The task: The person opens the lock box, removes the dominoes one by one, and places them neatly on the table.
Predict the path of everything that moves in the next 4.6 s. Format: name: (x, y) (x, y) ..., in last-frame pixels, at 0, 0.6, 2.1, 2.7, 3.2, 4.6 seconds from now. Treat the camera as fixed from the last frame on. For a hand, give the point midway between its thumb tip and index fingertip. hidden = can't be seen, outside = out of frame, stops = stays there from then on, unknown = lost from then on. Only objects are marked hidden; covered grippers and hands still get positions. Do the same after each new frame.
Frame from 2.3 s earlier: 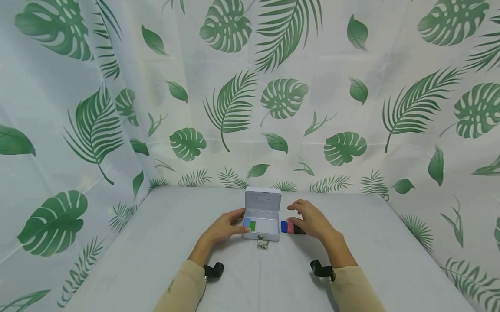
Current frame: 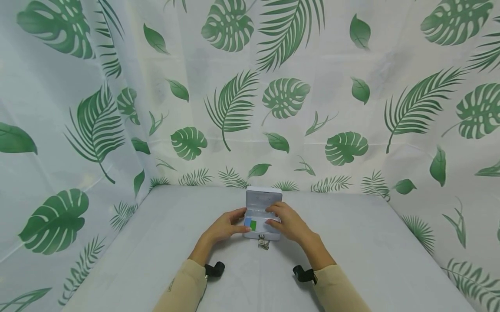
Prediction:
right hand: (274, 217) (271, 218) (261, 221) (260, 222) stops

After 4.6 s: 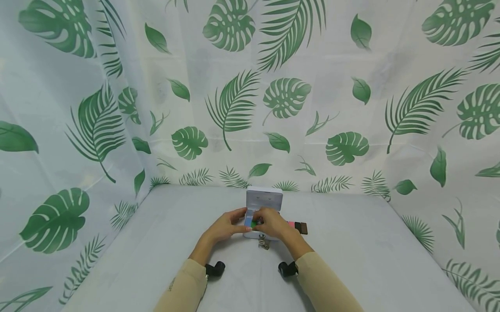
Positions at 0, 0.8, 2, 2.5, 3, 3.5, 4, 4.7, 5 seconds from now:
green domino: (254, 224) (254, 224) (254, 222) (257, 219) (261, 216) (264, 213) (268, 213) (274, 212) (277, 211)
right hand: (260, 225) (261, 225) (261, 222) (263, 220) (268, 217) (270, 214) (275, 212) (280, 212) (283, 212)

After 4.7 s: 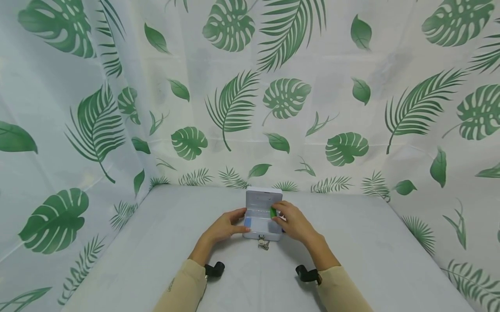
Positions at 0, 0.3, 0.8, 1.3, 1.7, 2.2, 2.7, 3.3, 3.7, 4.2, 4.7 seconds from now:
green domino: (273, 212) (277, 212) (281, 210) (287, 209) (292, 209) (298, 209) (302, 211) (307, 214) (309, 217) (311, 219) (312, 220)
right hand: (280, 212) (283, 212) (287, 211) (294, 209) (299, 208) (304, 209) (308, 210) (313, 215) (316, 217) (318, 218) (319, 220)

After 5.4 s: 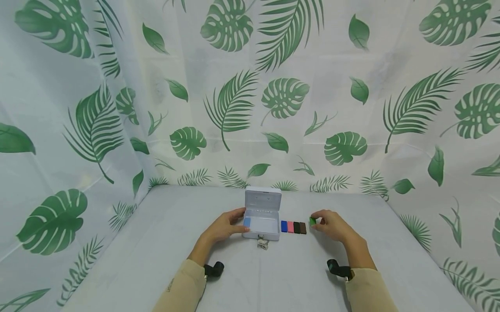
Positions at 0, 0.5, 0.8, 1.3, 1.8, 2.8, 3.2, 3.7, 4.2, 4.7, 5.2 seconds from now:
right hand: (319, 222) (318, 224) (317, 226) (316, 228) (316, 228) (315, 226) (310, 218) (301, 215) (295, 214) (286, 215) (277, 217)

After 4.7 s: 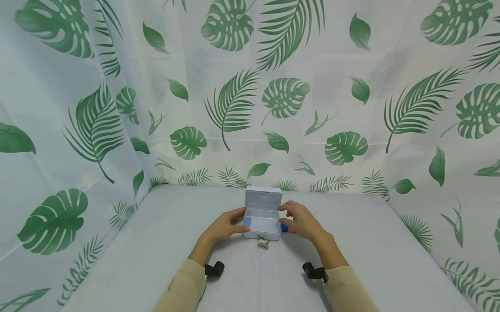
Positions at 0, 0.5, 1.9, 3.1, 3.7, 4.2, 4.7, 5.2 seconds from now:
right hand: (286, 215) (277, 216) (264, 219) (258, 220) stops

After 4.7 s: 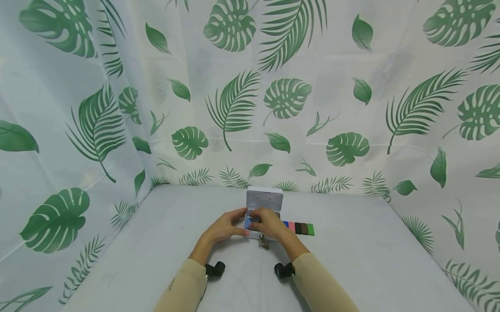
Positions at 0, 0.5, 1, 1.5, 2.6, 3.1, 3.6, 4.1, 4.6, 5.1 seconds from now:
light blue domino: (248, 223) (248, 222) (248, 224) (249, 223) (250, 221) (253, 219) (261, 215) (265, 212) (270, 212) (275, 212)
right hand: (257, 221) (257, 223) (257, 224) (258, 224) (259, 221) (262, 218) (270, 214) (273, 213) (277, 212) (282, 212)

